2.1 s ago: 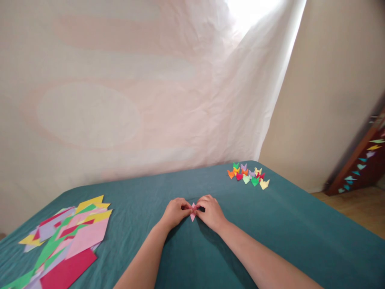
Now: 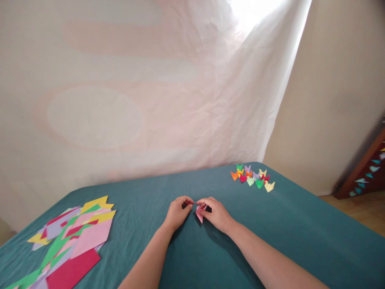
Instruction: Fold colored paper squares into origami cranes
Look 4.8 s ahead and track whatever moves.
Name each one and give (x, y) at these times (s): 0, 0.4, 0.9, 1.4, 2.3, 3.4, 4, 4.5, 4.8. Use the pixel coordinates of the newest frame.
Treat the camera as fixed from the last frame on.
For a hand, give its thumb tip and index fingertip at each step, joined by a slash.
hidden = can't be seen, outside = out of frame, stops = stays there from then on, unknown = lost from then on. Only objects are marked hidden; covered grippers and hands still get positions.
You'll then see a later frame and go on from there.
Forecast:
pink origami crane: (200, 213) (201, 212) (202, 212) (200, 212) (201, 212) (218, 181) (230, 163) (230, 166) (229, 167)
left hand: (191, 207)/(194, 206) (199, 212)/(199, 212) (199, 212)/(199, 213) (198, 211)/(199, 212) (198, 213)/(200, 205) (198, 211)/(199, 202) (198, 216)/(202, 205) stops
right hand: (203, 211)/(197, 204) (202, 211)/(200, 207) (202, 211)/(204, 212) (203, 211)/(204, 211) (201, 210)/(204, 211) (226, 179)/(224, 180) (236, 162)/(235, 162) unknown

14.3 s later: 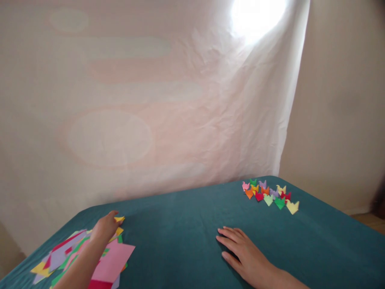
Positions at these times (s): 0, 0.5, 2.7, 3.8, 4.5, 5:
small yellow paper square: (119, 219) (118, 211) (215, 259) (221, 263) (220, 260) (220, 259)
right hand: (225, 256)/(217, 240) (226, 256)/(217, 240) (227, 265)/(230, 275) (235, 265)/(242, 277) (234, 256)/(240, 266) (235, 256)/(239, 265)

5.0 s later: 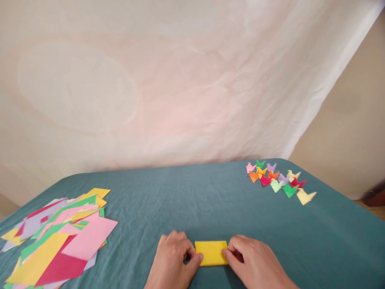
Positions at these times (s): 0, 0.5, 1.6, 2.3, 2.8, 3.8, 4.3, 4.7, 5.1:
small yellow paper square: (211, 253) (212, 256) (212, 256) (211, 255) (212, 255) (212, 258) (212, 226) (213, 232) (215, 228)
left hand: (199, 254)/(194, 264) (199, 258)/(194, 268) (198, 256)/(193, 268) (197, 253)/(193, 268) (198, 253)/(191, 265) (198, 256)/(201, 251) (203, 223)/(212, 217) (203, 227)/(211, 231) (205, 226)/(211, 234)
right hand: (230, 250)/(234, 261) (231, 252)/(236, 265) (230, 250)/(236, 264) (230, 251)/(236, 264) (229, 250)/(236, 263) (231, 254)/(222, 250) (221, 224)/(216, 225) (222, 224)/(217, 217) (223, 222)/(217, 212)

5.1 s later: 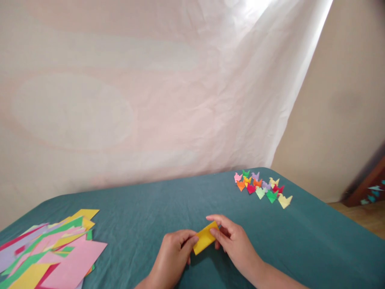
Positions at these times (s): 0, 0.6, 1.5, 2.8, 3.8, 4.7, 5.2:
small yellow paper square: (205, 238) (203, 230) (203, 230) (199, 235) (199, 235) (200, 248) (201, 251)
left hand: (196, 236)/(203, 244) (193, 225)/(200, 220) (196, 228)/(202, 223) (200, 230)/(210, 230) (201, 230)/(209, 228) (198, 238)/(201, 245) (192, 245)/(195, 254)
right hand: (212, 230)/(207, 222) (214, 225)/(208, 219) (214, 227)/(208, 221) (210, 231)/(203, 226) (212, 228)/(204, 222) (208, 238)/(201, 239) (209, 240)/(201, 242)

